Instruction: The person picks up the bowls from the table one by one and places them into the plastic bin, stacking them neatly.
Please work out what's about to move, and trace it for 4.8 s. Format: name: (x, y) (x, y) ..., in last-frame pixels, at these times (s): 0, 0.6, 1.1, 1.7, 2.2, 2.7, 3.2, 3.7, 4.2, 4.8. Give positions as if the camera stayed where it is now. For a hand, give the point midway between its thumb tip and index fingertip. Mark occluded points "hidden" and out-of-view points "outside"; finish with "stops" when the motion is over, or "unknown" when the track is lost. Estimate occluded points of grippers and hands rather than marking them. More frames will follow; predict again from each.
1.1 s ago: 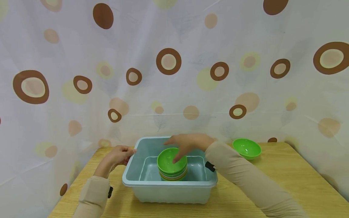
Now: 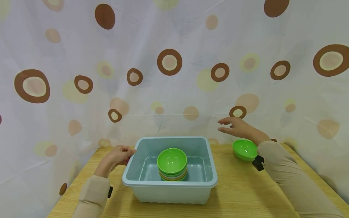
green plastic bowl: (246, 150) (246, 150) (246, 150) (247, 150) (248, 151) (248, 151) (247, 151) (244, 149) (240, 144) (232, 135)
right hand: (221, 126) (237, 134) (241, 144) (243, 146) (245, 148) unknown

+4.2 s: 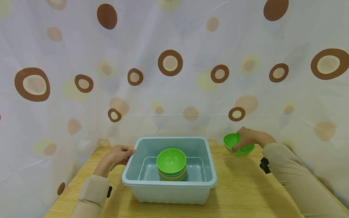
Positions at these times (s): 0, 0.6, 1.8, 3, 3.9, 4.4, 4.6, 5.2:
green plastic bowl: (239, 145) (232, 136) (207, 125) (175, 130) (169, 146) (170, 154) (171, 155) (171, 159)
right hand: (236, 145) (228, 132) (206, 123) (176, 128) (170, 143) (170, 150) (171, 153) (171, 156)

